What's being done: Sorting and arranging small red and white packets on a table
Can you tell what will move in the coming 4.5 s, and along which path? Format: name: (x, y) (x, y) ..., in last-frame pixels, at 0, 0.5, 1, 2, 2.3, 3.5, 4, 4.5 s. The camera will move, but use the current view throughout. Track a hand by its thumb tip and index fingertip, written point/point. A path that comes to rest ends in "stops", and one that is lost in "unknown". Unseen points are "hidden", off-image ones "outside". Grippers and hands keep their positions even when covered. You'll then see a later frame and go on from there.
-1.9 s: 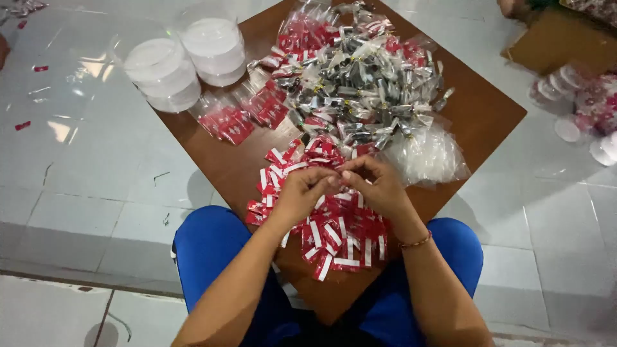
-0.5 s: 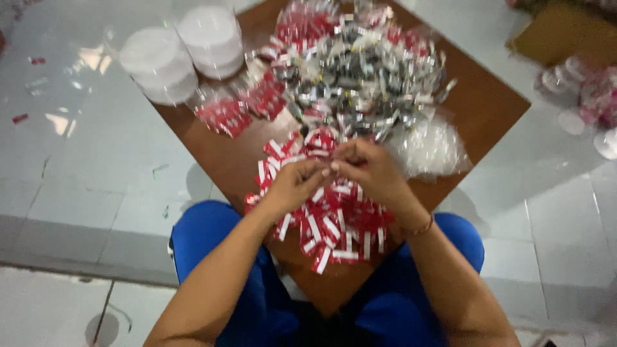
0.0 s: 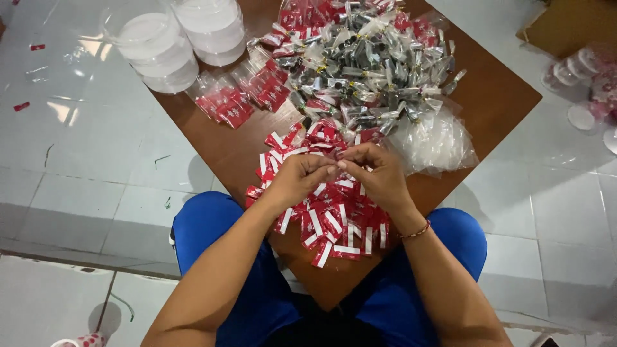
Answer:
clear plastic sleeve: (336, 163) (330, 150) (334, 161) (330, 170) (331, 175) (329, 154) (319, 144) (328, 145)
left hand: (335, 168)/(342, 163) (328, 159)/(334, 150) (333, 164)/(336, 153) (331, 173)/(337, 157) (337, 185)/(339, 158) (318, 143)/(318, 138) (302, 137)/(306, 136) (307, 136)/(307, 135)
right hand: (338, 163)/(341, 153) (331, 154)/(333, 139) (337, 159)/(340, 155) (333, 170)/(328, 166) (332, 183)/(325, 170) (347, 176)/(320, 154) (472, 129)/(501, 99) (353, 153)/(360, 139)

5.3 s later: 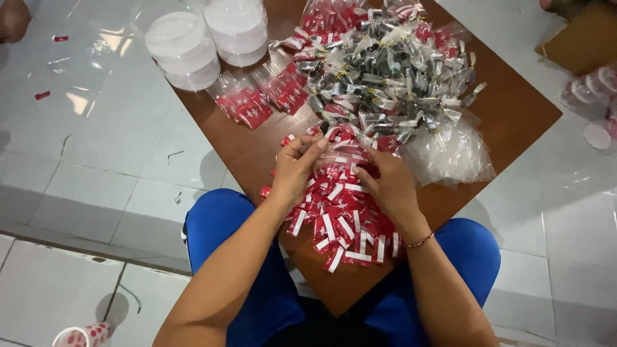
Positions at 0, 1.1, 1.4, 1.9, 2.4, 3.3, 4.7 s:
clear plastic sleeve: (344, 151) (337, 150) (338, 151) (343, 154) (344, 156) (347, 152) (355, 162)
small red and white packet: hidden (371, 144) (368, 147) (365, 159) (360, 163) (366, 158) (355, 169)
left hand: (323, 141)/(321, 141) (316, 135)/(318, 138) (316, 136)/(318, 139) (324, 140)/(325, 142) (326, 142)/(327, 144) (345, 162)/(343, 151) (353, 176)/(355, 159)
right hand: (356, 170)/(364, 154) (378, 156)/(376, 137) (373, 159)/(379, 148) (364, 162)/(368, 149) (359, 166)/(357, 162) (372, 158)/(367, 164) (360, 176)/(353, 166)

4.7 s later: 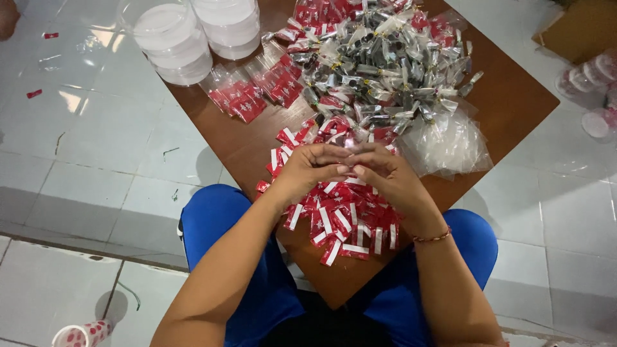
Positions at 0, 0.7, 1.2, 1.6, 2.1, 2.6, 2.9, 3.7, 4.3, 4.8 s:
clear plastic sleeve: (349, 154) (349, 155) (348, 159) (349, 155) (344, 136) stops
small red and white packet: (350, 162) (349, 160) (348, 164) (348, 161) (332, 139) stops
small red and white packet: hidden hidden hidden hidden hidden hidden (359, 157) (368, 148) (377, 138) (370, 138)
left hand: (348, 169)/(350, 151) (342, 164)/(340, 145) (346, 168)/(346, 149) (347, 165)/(347, 147) (324, 142)/(321, 129) (319, 139)/(313, 129) stops
right hand: (355, 169)/(347, 159) (356, 165)/(358, 153) (351, 168)/(353, 161) (353, 166)/(351, 162) (385, 139)/(376, 130) (351, 172)/(350, 155) (361, 159)/(356, 152) (366, 153)/(368, 148) (373, 147)/(372, 142) (389, 138)/(382, 135)

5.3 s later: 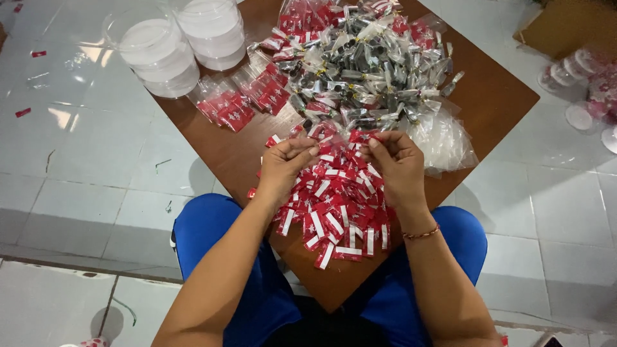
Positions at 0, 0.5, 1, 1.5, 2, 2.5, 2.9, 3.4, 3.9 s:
clear plastic sleeve: (334, 142) (342, 149) (341, 157) (343, 161) stops
small red and white packet: (325, 146) (332, 155) (334, 158) (335, 160) (335, 160) (335, 163) stops
small red and white packet: (361, 138) (354, 150) (345, 160) (346, 164) (345, 165) (344, 167) stops
left hand: (317, 150)/(312, 140) (325, 159)/(321, 146) (330, 171)/(329, 156) (332, 166)/(333, 155) (335, 169)/(335, 151) (328, 172)/(329, 161) (333, 171)/(333, 159) (333, 170)/(334, 159) (337, 169)/(338, 153)
right hand: (374, 142)/(376, 138) (359, 151)/(364, 143) (348, 161)/(352, 153) stops

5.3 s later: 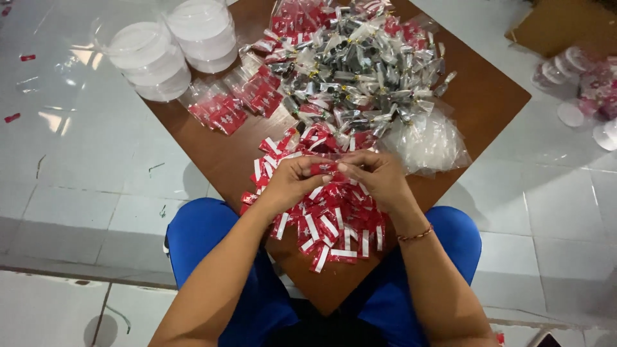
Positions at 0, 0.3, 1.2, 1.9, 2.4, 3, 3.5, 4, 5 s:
clear plastic sleeve: (330, 166) (335, 167) (314, 146) (320, 148) (330, 148) (331, 153) (337, 162) (335, 167) (334, 170)
small red and white packet: (323, 170) (328, 169) (306, 147) (312, 151) (320, 153) (323, 157) (330, 166) stops
small red and white packet: (329, 171) (334, 171) (311, 145) (315, 149) (324, 152) (325, 157) (333, 167) stops
small red and white packet: hidden hidden (350, 160) (359, 144) (363, 136) (351, 145) (351, 155) (340, 164) (338, 166)
left hand: (326, 182)/(330, 163) (331, 170)/(334, 157) (295, 144)/(291, 135) (304, 145)/(302, 138) (310, 147)/(314, 142) (311, 151)/(314, 144) (323, 166)/(329, 158) (324, 169)/(329, 161) (328, 178)/(331, 173)
right hand: (338, 169)/(340, 163) (337, 169)/(336, 162) (354, 171)/(350, 156) (364, 147)/(362, 143) (371, 143)/(374, 133) (364, 148)/(362, 138) (349, 161)/(360, 146) (341, 165)/(343, 154) (344, 169)/(343, 164)

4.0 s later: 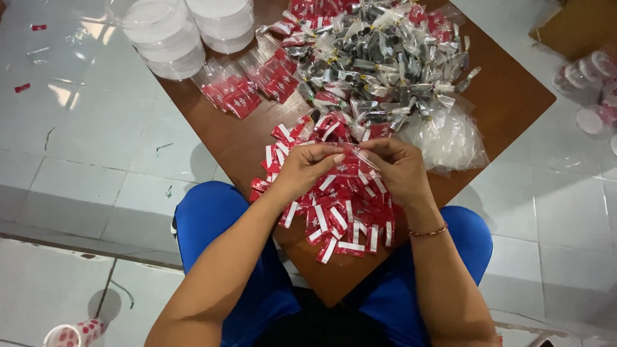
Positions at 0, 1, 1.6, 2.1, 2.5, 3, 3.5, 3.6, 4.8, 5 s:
clear plastic sleeve: (351, 157) (350, 160) (349, 166) (352, 172) (345, 143) (346, 144) (350, 149) (348, 150) (298, 108) (257, 90)
small red and white packet: (345, 160) (343, 158) (344, 160) (339, 169) (339, 147) (339, 149) (344, 155) (343, 155) (299, 118) (261, 101)
small red and white packet: (348, 161) (347, 159) (347, 161) (342, 169) (342, 148) (343, 150) (348, 156) (347, 156) (303, 116) (265, 98)
small red and white packet: (356, 154) (354, 157) (351, 161) (346, 169) (346, 149) (349, 151) (353, 156) (351, 156) (307, 113) (269, 95)
left hand: (339, 158)/(345, 151) (343, 168)/(346, 163) (344, 170)/(346, 164) (344, 183)/(346, 176) (337, 156)/(336, 152) (340, 162)/(337, 154) (337, 159)/(338, 149) (337, 162)/(338, 150) (289, 113)/(288, 109) (249, 93)/(246, 91)
right hand: (357, 155)/(360, 144) (360, 160)/(358, 155) (354, 162)/(352, 150) (343, 170)/(345, 166) (389, 137)/(369, 129) (362, 150)/(361, 144) (364, 148)/(360, 142) (363, 149)/(359, 144) (370, 147)/(370, 136) (370, 149)/(368, 138)

